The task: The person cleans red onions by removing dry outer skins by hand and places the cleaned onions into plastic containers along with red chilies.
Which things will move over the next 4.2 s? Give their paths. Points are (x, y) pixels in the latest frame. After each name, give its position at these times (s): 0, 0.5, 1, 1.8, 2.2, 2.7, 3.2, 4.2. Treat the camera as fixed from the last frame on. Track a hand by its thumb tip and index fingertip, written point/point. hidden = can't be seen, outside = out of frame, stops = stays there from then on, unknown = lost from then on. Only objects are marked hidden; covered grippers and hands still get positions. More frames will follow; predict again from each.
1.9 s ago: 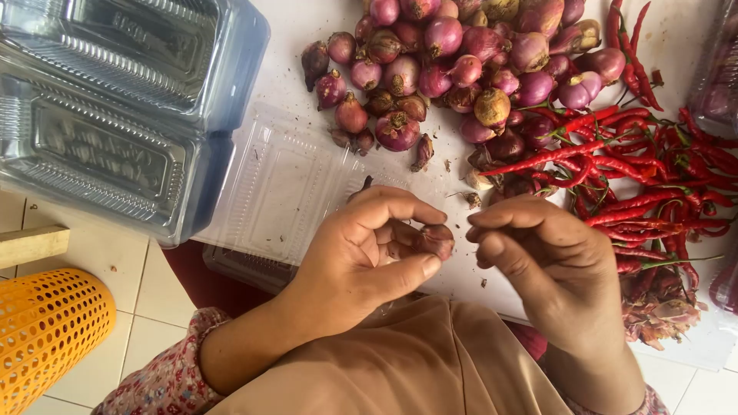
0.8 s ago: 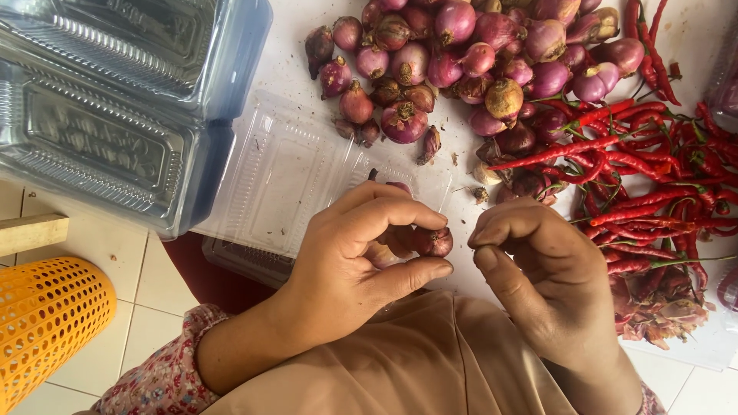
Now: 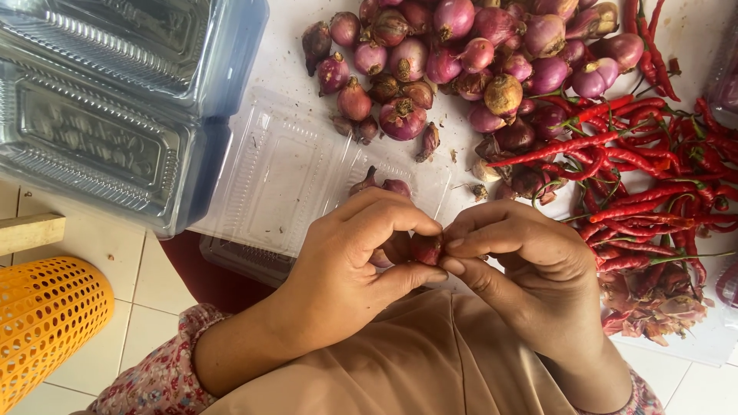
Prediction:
left hand: (443, 275)/(434, 231) (432, 283)/(437, 252) (434, 287)/(413, 240) (435, 273)/(450, 240) (441, 269)/(426, 245) (435, 276)/(432, 254) (427, 279)/(432, 256) (413, 269)/(420, 252)
right hand: (446, 265)/(455, 259) (478, 244)/(481, 250) (454, 272)/(456, 265) (464, 267)/(458, 227) (459, 253)/(456, 240) (456, 258)/(462, 253) (446, 267)/(454, 257) (442, 292)/(458, 238)

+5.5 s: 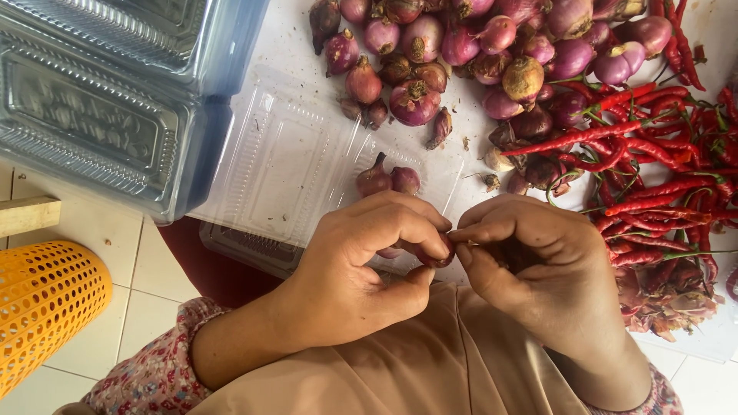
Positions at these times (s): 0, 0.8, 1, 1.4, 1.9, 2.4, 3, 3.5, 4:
small purple onion: (437, 250) (435, 244) (431, 240) (438, 246) (430, 241) (427, 230) (438, 242) stops
left hand: (429, 271)/(442, 257) (431, 262)/(434, 255) (423, 259)/(423, 245) (417, 274)/(431, 262) (420, 263)/(424, 254) (430, 257)/(442, 213) (445, 265)/(451, 220) (446, 270)/(445, 223) (445, 265)/(440, 220)
right hand: (460, 247)/(460, 248) (472, 226)/(471, 227) (458, 249)/(453, 233) (445, 264)/(453, 253) (490, 237)/(468, 204) (477, 250)/(504, 228) (463, 259)/(471, 257) (459, 263)/(461, 253) (461, 245)/(458, 234)

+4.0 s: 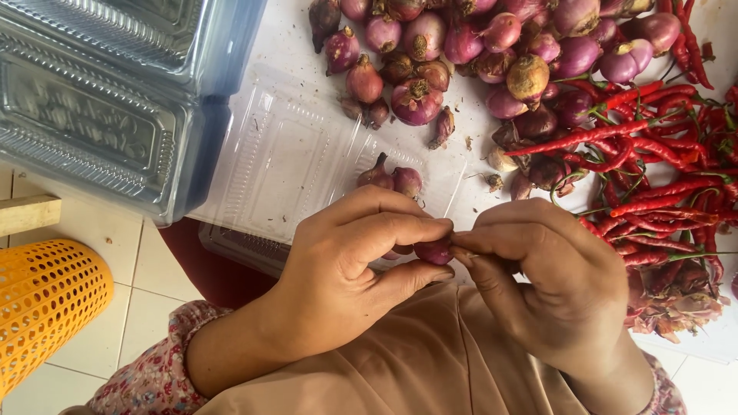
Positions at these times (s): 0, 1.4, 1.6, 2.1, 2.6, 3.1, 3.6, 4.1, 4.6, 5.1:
small purple onion: (435, 248) (431, 231) (439, 230) (432, 228) (398, 209) (357, 232) stops
tiny dark red onion: hidden hidden hidden hidden hidden (393, 205) (393, 205) (386, 209) (438, 221) (507, 189)
left hand: (447, 268)/(442, 223) (437, 263)/(436, 212) (423, 250)/(439, 209) (431, 255)/(431, 225) (398, 234)/(403, 195) (362, 255)/(374, 220) (357, 248)/(363, 241) (380, 257)/(365, 233) (404, 248)/(389, 229) (397, 242)/(390, 216)
right hand: (464, 248)/(461, 237) (475, 250)/(486, 235) (470, 240)/(476, 228) (460, 239)/(462, 235) (525, 225)/(517, 216) (501, 220)/(505, 215) (439, 253)/(411, 232) (418, 214)/(419, 212) (449, 237)/(444, 212) (537, 188)/(542, 146)

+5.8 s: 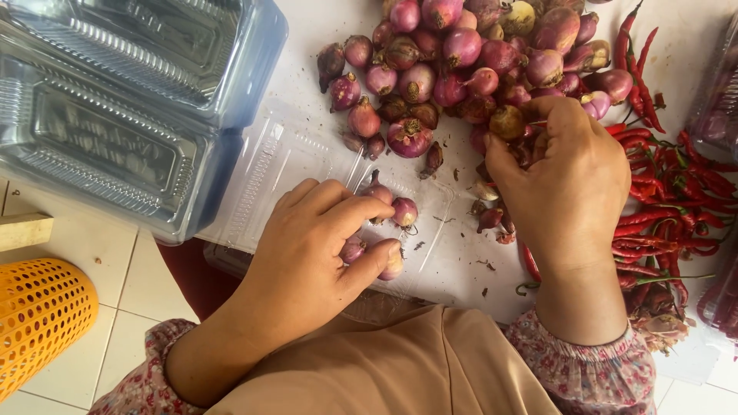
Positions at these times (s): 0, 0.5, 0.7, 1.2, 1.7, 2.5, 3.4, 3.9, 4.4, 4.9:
yellowish-brown onion: (506, 122) (436, 240) (421, 233) (413, 243) (412, 247) (385, 235) (461, 193) stops
left hand: (394, 244)/(391, 212) (443, 261)/(443, 223) (425, 258)/(427, 225) (421, 260)/(423, 226) (428, 267)/(426, 225) (387, 243)/(398, 225) (394, 250)/(412, 222) (419, 243)/(421, 212) (434, 257)/(439, 226) (433, 254)/(440, 223)
right hand: (499, 141)/(537, 112) (431, 253)/(453, 233) (443, 258)/(465, 224) (434, 252)/(438, 245) (439, 251)/(438, 239) (469, 245)/(468, 228) (569, 182)/(530, 166) (595, 258)/(585, 224) (712, 344)/(702, 320) (711, 344)/(687, 319)

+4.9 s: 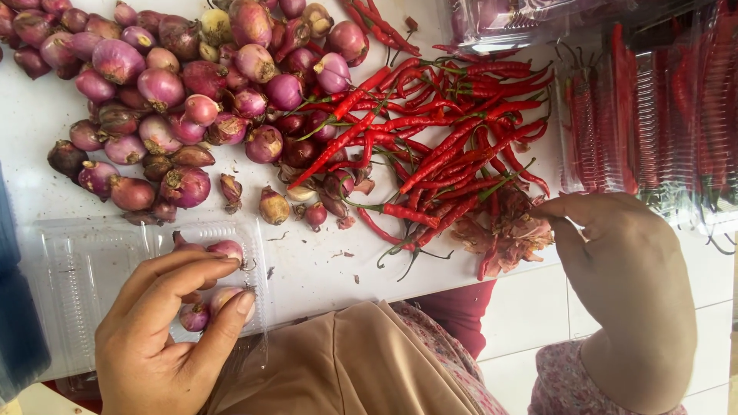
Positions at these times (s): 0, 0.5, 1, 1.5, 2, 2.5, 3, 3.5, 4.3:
large round red onion: (184, 187) (184, 187) (184, 187) (184, 187) (187, 192) (138, 241) (212, 282) (223, 283) (232, 280)
left hand: (243, 289)/(228, 260) (239, 292)/(223, 263) (209, 293)/(179, 236) (160, 287)/(129, 237) (148, 304)/(145, 241) (144, 303)/(68, 239) (227, 311)/(207, 253) (254, 296)/(209, 267) (257, 304)/(221, 266)
right hand: (568, 221)/(543, 208) (570, 213)/(548, 198) (415, 183)/(418, 135) (188, 168)/(156, 150) (184, 205)/(182, 174) (159, 247)/(145, 214) (274, 209)/(274, 205) (243, 270)/(244, 266) (254, 287)/(248, 253)

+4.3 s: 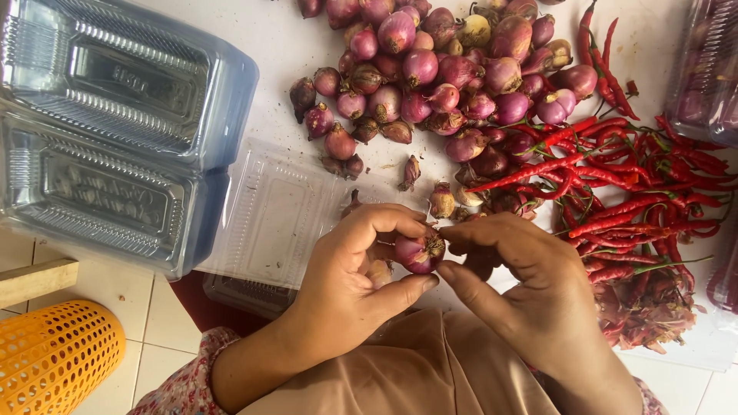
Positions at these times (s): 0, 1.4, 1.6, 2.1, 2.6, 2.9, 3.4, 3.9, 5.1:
large round red onion: (419, 251) (424, 256) (430, 260) (432, 261) (425, 262) (424, 261) (418, 258) (420, 256) (399, 248)
left hand: (430, 281)/(420, 236) (412, 271)/(426, 248) (435, 281)/(437, 250) (425, 290)/(426, 233) (431, 285)/(431, 244) (425, 278)/(432, 245) (434, 289)/(418, 234) (431, 283)/(416, 233) (387, 262)/(399, 220)
right hand: (440, 266)/(443, 234) (453, 255)/(454, 254) (435, 277)/(445, 243) (443, 291)/(458, 251) (439, 275)/(447, 246) (449, 263)/(448, 248) (456, 251)/(445, 239) (466, 243)/(448, 221) (507, 211)/(509, 210)

